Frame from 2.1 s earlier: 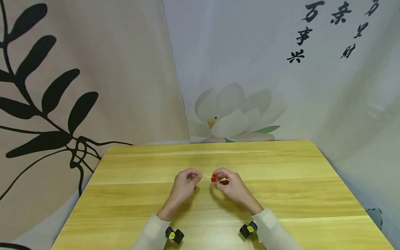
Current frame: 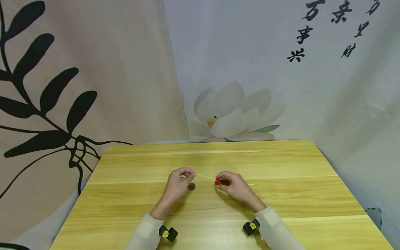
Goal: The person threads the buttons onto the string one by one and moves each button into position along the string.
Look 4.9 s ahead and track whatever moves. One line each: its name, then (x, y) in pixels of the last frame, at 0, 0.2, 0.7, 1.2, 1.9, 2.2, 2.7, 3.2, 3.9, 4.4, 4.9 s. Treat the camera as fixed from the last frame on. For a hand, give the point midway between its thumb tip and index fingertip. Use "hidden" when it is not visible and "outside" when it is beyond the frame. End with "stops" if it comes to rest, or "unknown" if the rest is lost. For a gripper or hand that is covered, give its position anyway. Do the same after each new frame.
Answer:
left hand: (191, 174) (191, 174) (191, 174) (191, 174) (191, 175) (191, 175) (193, 175) (196, 176) (199, 176) stops
right hand: (213, 183) (214, 185) (215, 184) (215, 184) (215, 184) (215, 185) (213, 181) (206, 177) (200, 177) stops

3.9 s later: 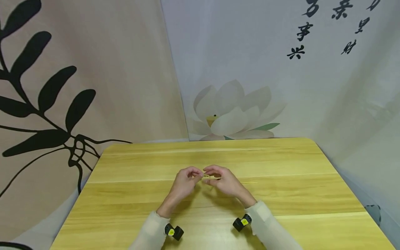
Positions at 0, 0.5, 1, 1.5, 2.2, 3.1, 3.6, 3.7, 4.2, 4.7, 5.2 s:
thin yellow string: (209, 177) (208, 177) (208, 178) (210, 179) (217, 181) (223, 182) stops
left hand: (199, 175) (200, 175) (200, 175) (199, 175) (192, 175) (178, 180) stops
right hand: (200, 176) (201, 176) (202, 178) (203, 176) (207, 176) (212, 174) (216, 172) stops

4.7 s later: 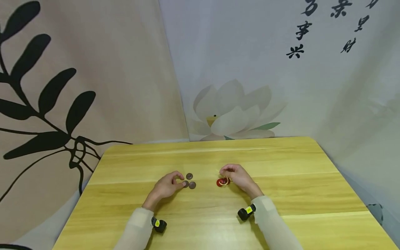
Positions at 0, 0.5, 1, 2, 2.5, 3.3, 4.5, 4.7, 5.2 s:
thin yellow string: (226, 183) (226, 183) (226, 182) (225, 181) (221, 180) (217, 178) (213, 179) stops
dark brown button: (185, 184) (185, 184) (185, 184) (185, 184) (184, 182) (188, 174) (202, 172) stops
left hand: (182, 181) (181, 182) (180, 184) (179, 184) (178, 182) (184, 174) (196, 175) stops
right hand: (217, 172) (217, 172) (217, 172) (215, 170) (212, 171) (207, 173) (205, 177) stops

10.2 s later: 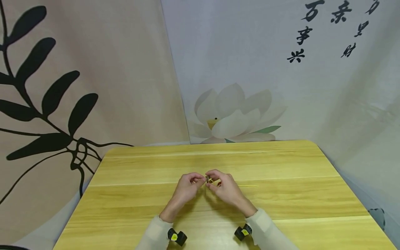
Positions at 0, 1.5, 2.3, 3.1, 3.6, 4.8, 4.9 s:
left hand: (202, 180) (200, 179) (200, 179) (199, 178) (197, 177) (191, 178) (191, 178)

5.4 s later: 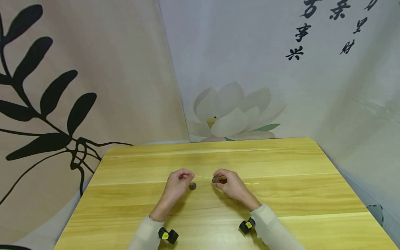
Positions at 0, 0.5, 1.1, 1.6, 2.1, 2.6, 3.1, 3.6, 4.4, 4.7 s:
right hand: (210, 180) (212, 183) (214, 184) (213, 184) (212, 184) (203, 179) (199, 178) stops

